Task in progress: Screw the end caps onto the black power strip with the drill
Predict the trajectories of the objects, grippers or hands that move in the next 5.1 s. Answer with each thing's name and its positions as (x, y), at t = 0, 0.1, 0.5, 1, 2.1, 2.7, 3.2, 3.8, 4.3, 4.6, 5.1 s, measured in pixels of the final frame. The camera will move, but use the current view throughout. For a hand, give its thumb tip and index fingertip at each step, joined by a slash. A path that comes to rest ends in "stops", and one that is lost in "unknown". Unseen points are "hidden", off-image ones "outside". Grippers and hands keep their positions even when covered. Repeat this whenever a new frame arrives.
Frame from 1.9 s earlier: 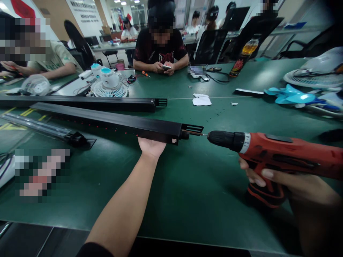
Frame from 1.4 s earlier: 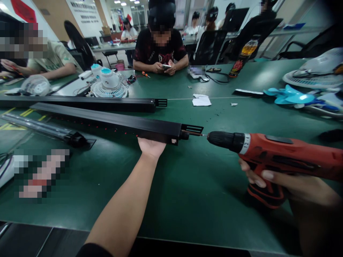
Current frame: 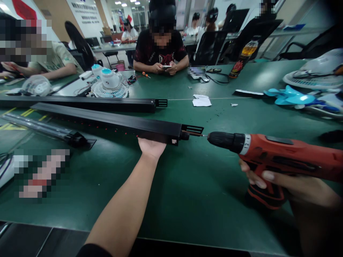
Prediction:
right hand: (251, 168)/(242, 167) (252, 168)/(244, 167) (251, 168)/(242, 164) (251, 168)/(242, 164) (253, 170)/(243, 165) (255, 168)/(244, 165) (253, 167)/(243, 164) (252, 168)/(242, 164) (253, 166)/(242, 162) (261, 175)/(243, 163) (252, 169)/(243, 165)

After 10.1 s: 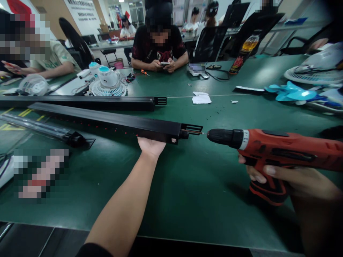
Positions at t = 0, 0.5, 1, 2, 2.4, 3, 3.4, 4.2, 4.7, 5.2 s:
red and black cordless drill: (278, 151) (278, 152) (278, 153) (282, 158) (281, 157) (279, 156) stops
right hand: (255, 165)/(241, 160) (256, 165)/(237, 159) (256, 168)/(243, 160) (251, 172)/(243, 167) (253, 173)/(246, 167) (257, 170)/(237, 157) (254, 171)/(242, 165) (253, 171)/(243, 166) unknown

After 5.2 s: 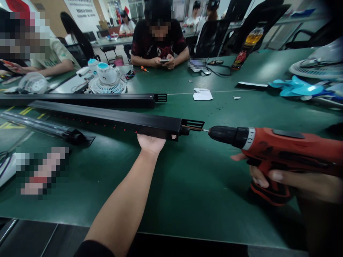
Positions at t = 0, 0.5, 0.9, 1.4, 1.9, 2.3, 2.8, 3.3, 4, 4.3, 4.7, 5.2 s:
right hand: (261, 169)/(236, 157) (259, 170)/(241, 159) (260, 170)/(242, 160) (258, 169)/(242, 161) (258, 167)/(242, 161) (258, 167)/(242, 161) (256, 166)/(244, 161) (256, 167)/(245, 160) (269, 175)/(246, 161) (260, 173)/(244, 161) (259, 169)/(245, 160) (254, 166)/(244, 161)

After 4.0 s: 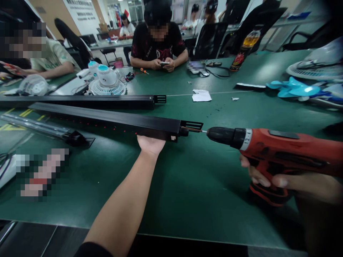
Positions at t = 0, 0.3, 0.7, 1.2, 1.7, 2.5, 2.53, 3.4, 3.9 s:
right hand: (266, 175)/(244, 162) (258, 174)/(243, 162) (257, 170)/(243, 161) (252, 167)/(243, 162) (251, 167)/(241, 162) (254, 167)/(243, 161) (254, 167)/(243, 161) stops

